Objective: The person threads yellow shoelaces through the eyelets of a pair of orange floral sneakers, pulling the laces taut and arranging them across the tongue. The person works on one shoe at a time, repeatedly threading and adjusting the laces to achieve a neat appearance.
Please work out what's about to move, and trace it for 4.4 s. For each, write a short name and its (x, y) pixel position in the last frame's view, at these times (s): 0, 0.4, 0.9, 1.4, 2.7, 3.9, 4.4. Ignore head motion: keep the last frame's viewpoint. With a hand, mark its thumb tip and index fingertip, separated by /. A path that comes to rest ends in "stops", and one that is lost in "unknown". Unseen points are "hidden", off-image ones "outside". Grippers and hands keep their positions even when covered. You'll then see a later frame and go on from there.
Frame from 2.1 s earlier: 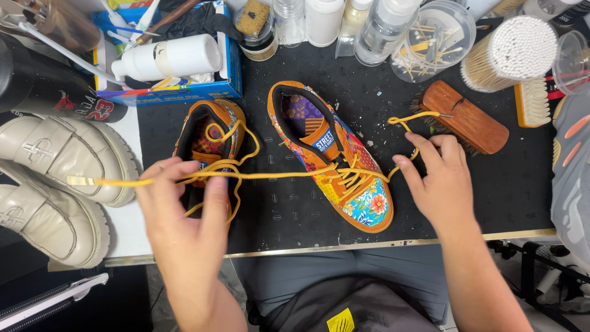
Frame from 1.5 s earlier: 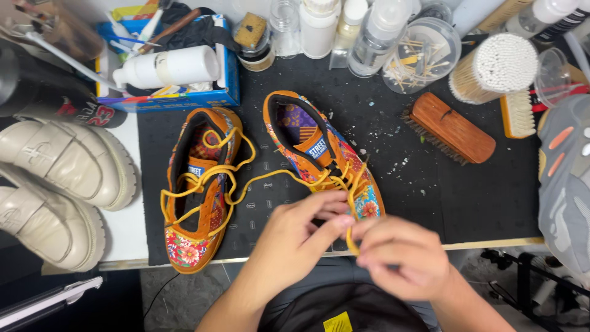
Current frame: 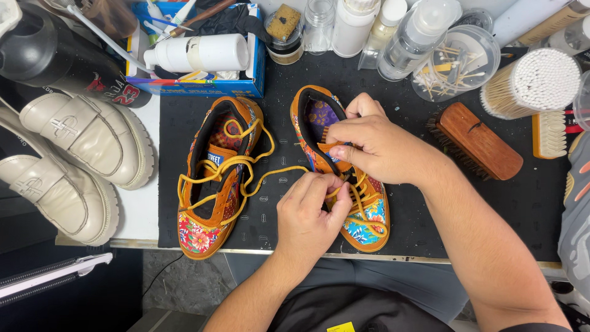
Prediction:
yellow shoelace: (355, 192) (350, 193) (348, 194) (345, 194) hidden (351, 182) (355, 180)
left hand: (345, 186)/(337, 184) (340, 183)/(337, 174) (343, 184)/(328, 122) (342, 182)/(371, 110) (355, 161)/(370, 132) (359, 159)/(376, 127) (354, 156)/(371, 126)
right hand: (334, 156)/(334, 148) (339, 158)/(342, 154) (339, 159)/(337, 147) (356, 182)/(356, 167) unknown

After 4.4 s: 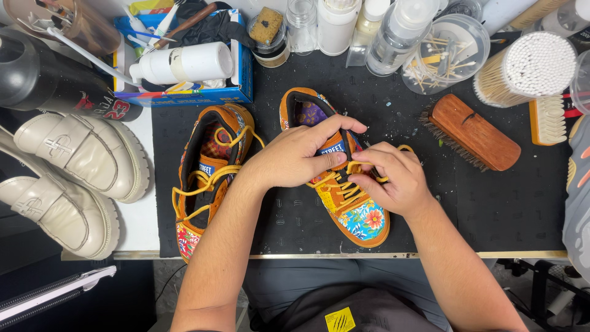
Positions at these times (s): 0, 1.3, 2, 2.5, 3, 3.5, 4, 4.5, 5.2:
left hand: (345, 159)/(361, 128) (346, 176)/(338, 156) (341, 170)/(333, 166) (343, 174)/(336, 165) (345, 174)/(336, 167) (345, 173)/(338, 168) (264, 127)/(271, 122) (18, 127)/(14, 127) (342, 165)/(327, 152)
right hand: (352, 176)/(359, 158) (370, 163)/(376, 160) (354, 168)/(361, 165) (368, 162)/(368, 156) (359, 164)/(363, 162) (352, 165)/(347, 151) (349, 153)/(345, 153) (347, 155)/(346, 156) (345, 148)/(345, 145)

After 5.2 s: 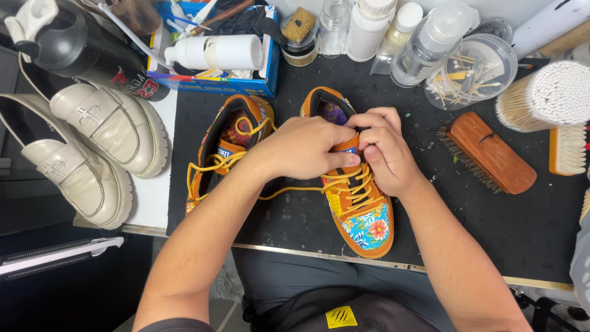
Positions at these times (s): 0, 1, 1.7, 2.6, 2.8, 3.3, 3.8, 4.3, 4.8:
orange floral sneaker with blue toe: (348, 172) (344, 172) (346, 170) (345, 168) (346, 168) (344, 169) (333, 171) stops
yellow shoelace: (352, 184) (345, 184) (349, 186) (348, 181) (348, 181) (338, 178) (338, 179) (335, 180) (334, 186)
left hand: (356, 164)/(341, 150) (332, 147)/(328, 144) (347, 174)/(317, 167) (339, 184)/(333, 167) (345, 168)/(332, 155) (329, 150)/(320, 148) (236, 175)/(237, 179) (134, 178)/(141, 168) (241, 177)/(255, 164)
right hand: (360, 147)/(360, 144) (358, 148)/(358, 144) (352, 152)/(355, 142) (353, 151)/(356, 144) (353, 151)/(357, 140) (333, 189)/(340, 170) (514, 146)/(498, 154) (479, 206)/(481, 196) (388, 210)/(388, 199)

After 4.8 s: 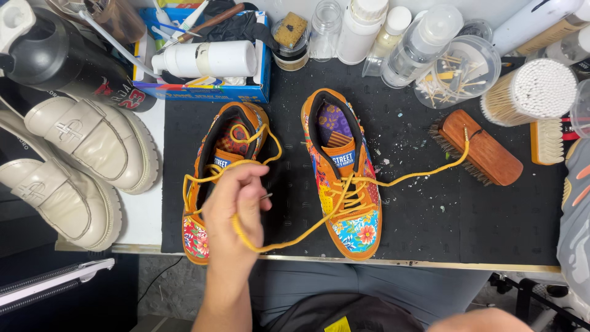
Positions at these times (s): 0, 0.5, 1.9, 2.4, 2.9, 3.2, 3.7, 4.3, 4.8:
yellow shoelace: (348, 187) (345, 186) (338, 203) (337, 204) (336, 197) (338, 196) (346, 193) (355, 189) (358, 180)
left hand: (255, 184)/(264, 170) (315, 183)/(311, 179) (327, 178)/(320, 171) (328, 177)/(323, 179) (317, 177)/(334, 152) (321, 174)/(333, 154) (329, 168)/(327, 158) (338, 170)/(332, 159) (342, 182)/(335, 164)
right hand: (398, 206)/(398, 196) (387, 287)/(378, 279) (337, 184)/(340, 171) (335, 183)/(338, 170) (340, 181)/(344, 169) (339, 181)/(344, 169) (348, 171)/(346, 157) (348, 164)/(346, 158) (458, 101)/(457, 103)

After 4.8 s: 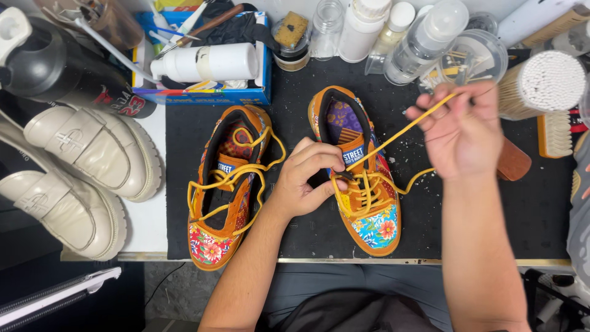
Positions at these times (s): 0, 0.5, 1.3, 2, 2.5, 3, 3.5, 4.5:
orange floral sneaker with blue toe: (355, 171) (356, 172) (363, 170) (368, 168) (360, 170) stops
yellow shoelace: (361, 183) (363, 182) (372, 177) (384, 177) (378, 177) (376, 183) (375, 188) (371, 186)
left hand: (345, 187)/(338, 169) (343, 178)/(343, 166) (381, 139)/(376, 129) (390, 168)/(379, 143) (280, 136)/(288, 132) (221, 244)/(197, 217) (362, 175)/(359, 151) (363, 160)/(363, 155)
right hand: (461, 101)/(459, 103) (542, 108)/(559, 97) (366, 154)/(379, 149) (394, 144)/(405, 138) (460, 138)/(487, 124) (410, 164)/(413, 156) (383, 170)/(389, 162) (391, 168)/(386, 159)

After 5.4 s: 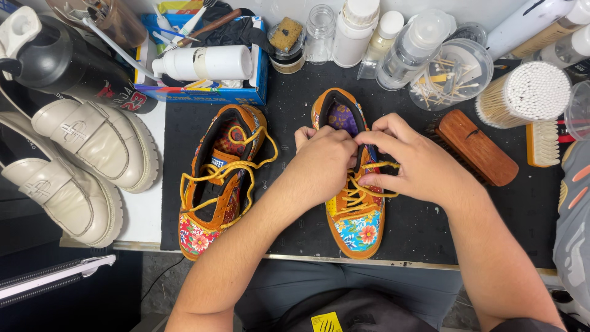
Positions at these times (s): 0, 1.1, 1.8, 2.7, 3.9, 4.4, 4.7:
yellow shoelace: (356, 190) (350, 184) (347, 180) (347, 178) (353, 183) (350, 176) (345, 175)
left hand: (348, 166)/(350, 161) (318, 107)/(324, 114) (147, 68)/(156, 67) (180, 89)/(177, 67) (360, 178)/(361, 153) (346, 156)/(344, 138) (328, 145)/(325, 125)
right hand: (364, 185)/(359, 145) (373, 191)/(371, 160) (367, 150)/(365, 159) (384, 141)/(374, 128) (540, 115)/(555, 98) (520, 103)/(513, 106) (482, 112)/(480, 114)

